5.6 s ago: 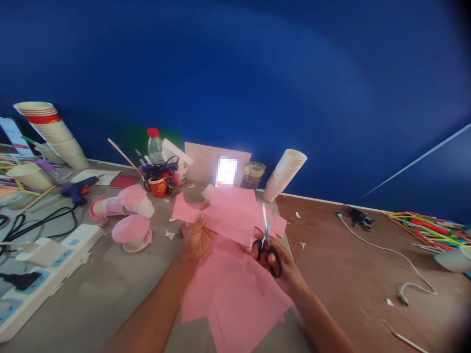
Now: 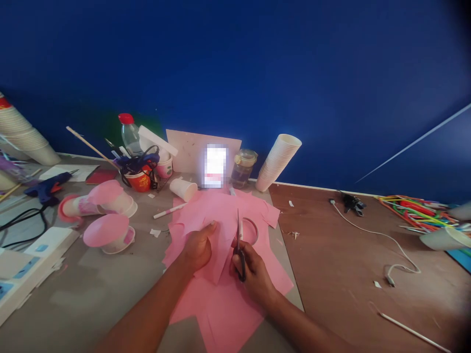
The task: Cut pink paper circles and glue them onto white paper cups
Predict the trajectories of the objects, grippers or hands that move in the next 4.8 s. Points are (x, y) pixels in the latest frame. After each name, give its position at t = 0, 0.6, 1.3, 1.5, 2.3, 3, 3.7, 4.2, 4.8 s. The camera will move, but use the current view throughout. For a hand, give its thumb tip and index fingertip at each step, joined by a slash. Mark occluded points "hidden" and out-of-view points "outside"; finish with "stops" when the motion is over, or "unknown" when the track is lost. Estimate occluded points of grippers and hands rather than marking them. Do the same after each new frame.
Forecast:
right hand: (234, 252)/(231, 247) (232, 255)/(230, 250) (234, 253)/(232, 250) (234, 253)/(232, 249) (233, 255)/(230, 254) (235, 252)/(233, 254) (234, 251)/(234, 257) (234, 251)/(233, 253) (232, 253)/(230, 252)

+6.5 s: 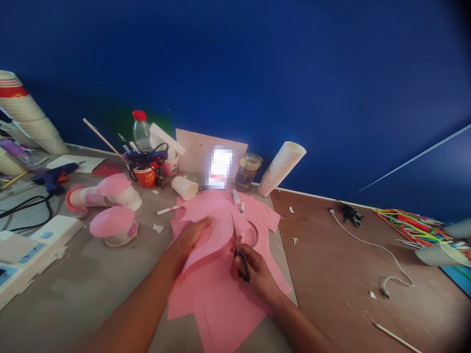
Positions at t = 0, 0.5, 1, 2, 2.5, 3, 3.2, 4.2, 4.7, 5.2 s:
right hand: (234, 253)/(233, 254) (236, 252)/(233, 254) (236, 253)/(234, 254) (235, 255)/(233, 255) (237, 254)/(234, 255) (238, 254)/(235, 256) (237, 253)/(235, 256) (239, 257)/(237, 258) (240, 258)/(238, 258) (242, 262)/(239, 261)

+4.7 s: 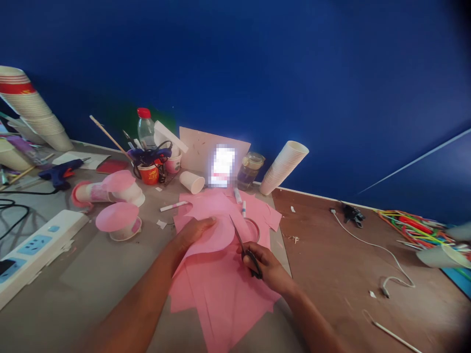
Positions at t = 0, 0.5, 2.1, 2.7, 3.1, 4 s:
pink paper sheet with traced circle: (219, 226) (219, 226) (226, 211) stops
left hand: (216, 218)/(216, 223) (214, 219)/(216, 222) (225, 219)/(233, 226) (224, 220)/(227, 222) unknown
right hand: (242, 255)/(240, 255) (243, 258)/(241, 258) (236, 252)/(232, 247) stops

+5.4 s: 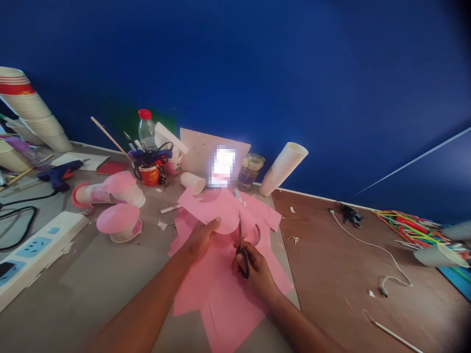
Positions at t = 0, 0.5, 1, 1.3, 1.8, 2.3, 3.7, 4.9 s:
right hand: (237, 251)/(235, 249) (231, 256)/(229, 251) (231, 254)/(230, 249) (232, 254)/(230, 249) (232, 256)/(231, 251) (232, 256)/(231, 251) (234, 252)/(231, 250) (237, 250)/(229, 259)

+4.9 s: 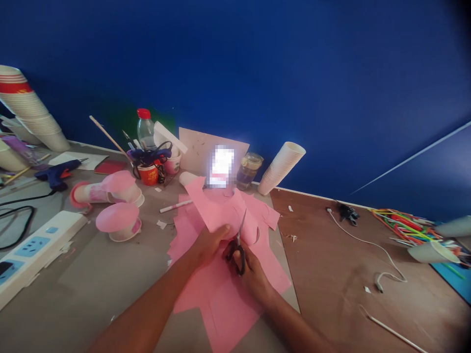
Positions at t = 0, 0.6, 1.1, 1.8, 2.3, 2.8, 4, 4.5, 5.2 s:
left hand: (232, 224)/(231, 242) (234, 226)/(238, 239) (233, 227)/(236, 233) (230, 227)/(233, 231) (231, 227)/(233, 232) (230, 227)/(233, 232) (232, 227)/(235, 229) (235, 226)/(232, 243) (231, 222)/(231, 231)

